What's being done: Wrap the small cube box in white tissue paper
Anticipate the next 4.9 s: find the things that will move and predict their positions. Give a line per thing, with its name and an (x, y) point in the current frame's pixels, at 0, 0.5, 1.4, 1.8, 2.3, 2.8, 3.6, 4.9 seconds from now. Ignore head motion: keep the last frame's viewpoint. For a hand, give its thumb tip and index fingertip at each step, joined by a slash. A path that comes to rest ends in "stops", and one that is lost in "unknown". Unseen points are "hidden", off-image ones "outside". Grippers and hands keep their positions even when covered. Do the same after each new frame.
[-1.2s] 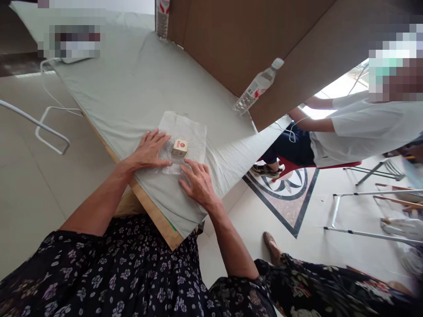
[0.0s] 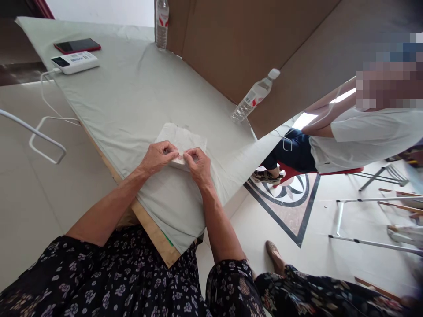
white tissue paper sheet: (181, 147) (182, 146) (178, 146) (182, 144) (189, 144) (191, 151) (187, 147) (185, 145)
left hand: (179, 153)/(174, 155) (179, 154)/(175, 155) (158, 150)/(149, 144) (164, 151)/(161, 152) (170, 159)/(179, 158) (175, 159)/(179, 156) (178, 160)/(182, 157) (180, 161)/(184, 148)
right hand: (185, 153)/(185, 157) (182, 161)/(176, 158) (175, 161)/(173, 158) (175, 159)/(173, 153) (180, 162)/(177, 160) (204, 166)/(208, 160) (187, 151)/(199, 138) (179, 144)/(185, 144)

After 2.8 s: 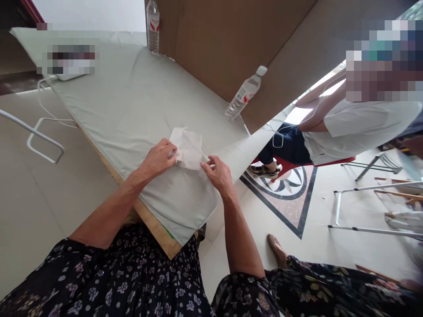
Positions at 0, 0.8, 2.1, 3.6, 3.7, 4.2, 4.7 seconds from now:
white tissue paper sheet: (187, 149) (183, 145) (181, 144) (172, 157) stops
left hand: (172, 157)/(176, 154) (175, 158)/(179, 155) (176, 159)/(180, 147) (176, 157)/(178, 150) (176, 158)/(178, 151) (173, 156)/(175, 145) (171, 154)/(171, 142)
right hand: (200, 163)/(204, 157) (183, 149)/(194, 137) (175, 143)/(181, 143) (179, 152)/(179, 155) (178, 152)/(179, 158) (174, 157)/(175, 156) (174, 149)/(174, 148)

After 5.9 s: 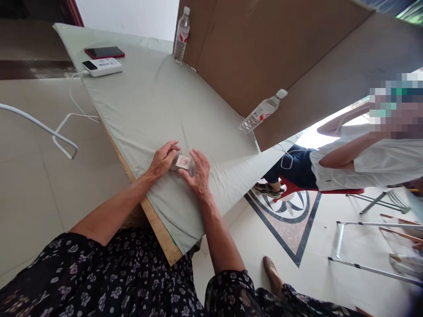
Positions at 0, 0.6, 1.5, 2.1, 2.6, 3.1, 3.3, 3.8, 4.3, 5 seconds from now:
white tissue paper sheet: (184, 162) (183, 162) (184, 160) (193, 150) (197, 153) (197, 153) (199, 152) (200, 153) (195, 159) (190, 157)
small cube box with red logo: (183, 163) (183, 162) (184, 161) (191, 159) (192, 164) (192, 164) (192, 164) (192, 164) (192, 164) (232, 169)
left hand: (177, 151)/(180, 144) (163, 160)/(166, 154) (185, 162)/(185, 147) (193, 161)/(191, 136) (189, 152)/(191, 149) (187, 155)/(185, 157) (180, 151)/(177, 152) (191, 160)/(196, 155) (182, 154)/(178, 157) (175, 173)/(176, 147)
right hand: (179, 168)/(185, 154) (198, 159)/(198, 150) (190, 152)/(186, 155) (204, 122)/(203, 128) (286, 140)/(267, 129) (208, 152)/(205, 152) (214, 151)/(212, 153) (207, 150)/(204, 148) (189, 189)/(181, 184) (230, 169)/(240, 161)

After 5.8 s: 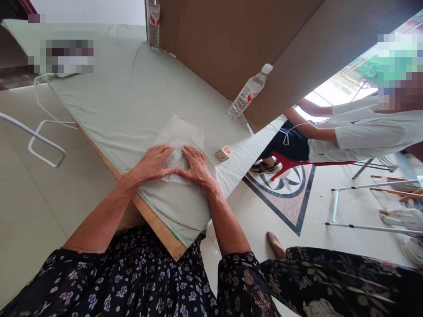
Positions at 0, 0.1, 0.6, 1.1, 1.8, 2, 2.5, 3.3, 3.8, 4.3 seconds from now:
small cube box with red logo: (223, 154) (223, 154) (223, 154) (191, 152) (178, 154) (178, 155) (178, 155) (179, 157) (178, 160) hidden
left hand: (174, 168)/(176, 151) (173, 170)/(173, 149) (172, 175)/(171, 146) (171, 175)/(170, 145) (171, 174)/(171, 146) (165, 161)/(165, 142) (171, 172)/(172, 158) (175, 153)/(173, 154) (178, 153)/(173, 155) (164, 151)/(165, 145)
right hand: (173, 170)/(179, 149) (173, 170)/(179, 149) (225, 153)/(228, 146) (185, 157)/(188, 143) (176, 160)/(177, 144) (180, 176)/(179, 165) (183, 164)/(181, 167) (182, 152)/(183, 156) (193, 151)/(189, 152) (177, 161)/(173, 157)

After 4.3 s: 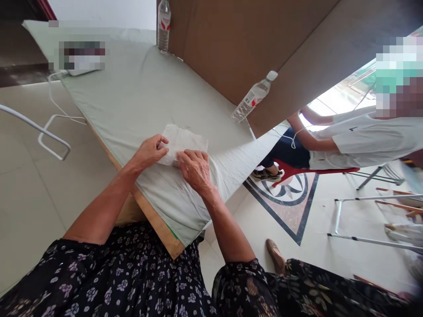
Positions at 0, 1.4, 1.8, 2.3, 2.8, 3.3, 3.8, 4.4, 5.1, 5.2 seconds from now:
white tissue paper sheet: (184, 146) (192, 147) (195, 152) (194, 150) (189, 145) (188, 144) (187, 146) (187, 144) (186, 152) (186, 158)
left hand: (168, 150)/(169, 145) (175, 155)/(181, 155) (182, 156)/(184, 156) (183, 157)/(184, 156) (184, 158)/(186, 157) (184, 157)/(184, 147) (183, 160)/(188, 141) (183, 159)/(189, 155) (183, 158)/(182, 147) (181, 158)/(180, 153)
right hand: (179, 161)/(176, 157) (187, 162)/(181, 158) (205, 166)/(212, 160) (192, 157)/(205, 144) (186, 152)/(195, 139) (187, 160)/(180, 143) (185, 143)/(190, 142) (186, 140)/(189, 144) (185, 151)/(182, 153) (185, 161)/(181, 158)

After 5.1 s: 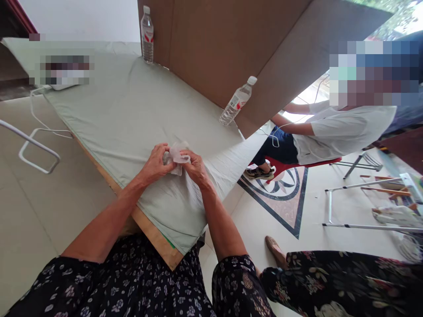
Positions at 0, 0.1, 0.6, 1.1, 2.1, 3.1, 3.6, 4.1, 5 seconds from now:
white tissue paper sheet: (176, 158) (177, 164) (172, 162) (172, 158) (170, 167) (170, 166) (170, 165) (167, 168) (170, 164)
left hand: (174, 164)/(173, 153) (173, 164)/(171, 159) (170, 163)/(174, 155) (173, 160)/(171, 146) (170, 163)/(167, 145) (168, 164)/(167, 144) (167, 161)/(171, 148) (167, 160)/(171, 149) (163, 164)/(162, 142)
right hand: (175, 157)/(173, 159) (176, 167)/(172, 164) (175, 156)/(173, 160) (172, 163)/(175, 154) (173, 160)/(170, 163) (171, 151)/(172, 155) (170, 153)/(171, 156) (166, 168)/(163, 166) (182, 165)/(184, 153)

